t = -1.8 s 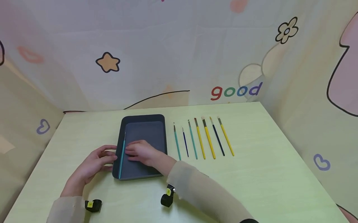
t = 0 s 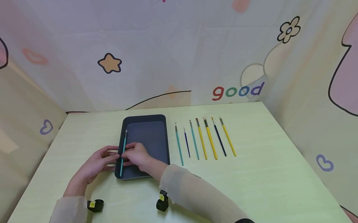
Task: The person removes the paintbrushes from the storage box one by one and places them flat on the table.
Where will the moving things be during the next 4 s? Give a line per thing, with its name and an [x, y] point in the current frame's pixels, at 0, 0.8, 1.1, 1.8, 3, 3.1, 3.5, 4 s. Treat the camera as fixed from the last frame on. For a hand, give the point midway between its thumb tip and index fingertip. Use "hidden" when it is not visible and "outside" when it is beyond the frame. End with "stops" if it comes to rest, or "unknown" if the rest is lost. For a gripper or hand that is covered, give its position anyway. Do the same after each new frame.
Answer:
teal paintbrush: [124, 153] [131, 151] [134, 150] [153, 142] [169, 144] stops
dark gray rectangular tray: [143, 147] [140, 147] [137, 147] stops
left hand: [126, 148] [123, 149] [120, 149] stops
right hand: [128, 149] [135, 148] [138, 147] [156, 140] [172, 142] [173, 143] [175, 144] [172, 141]

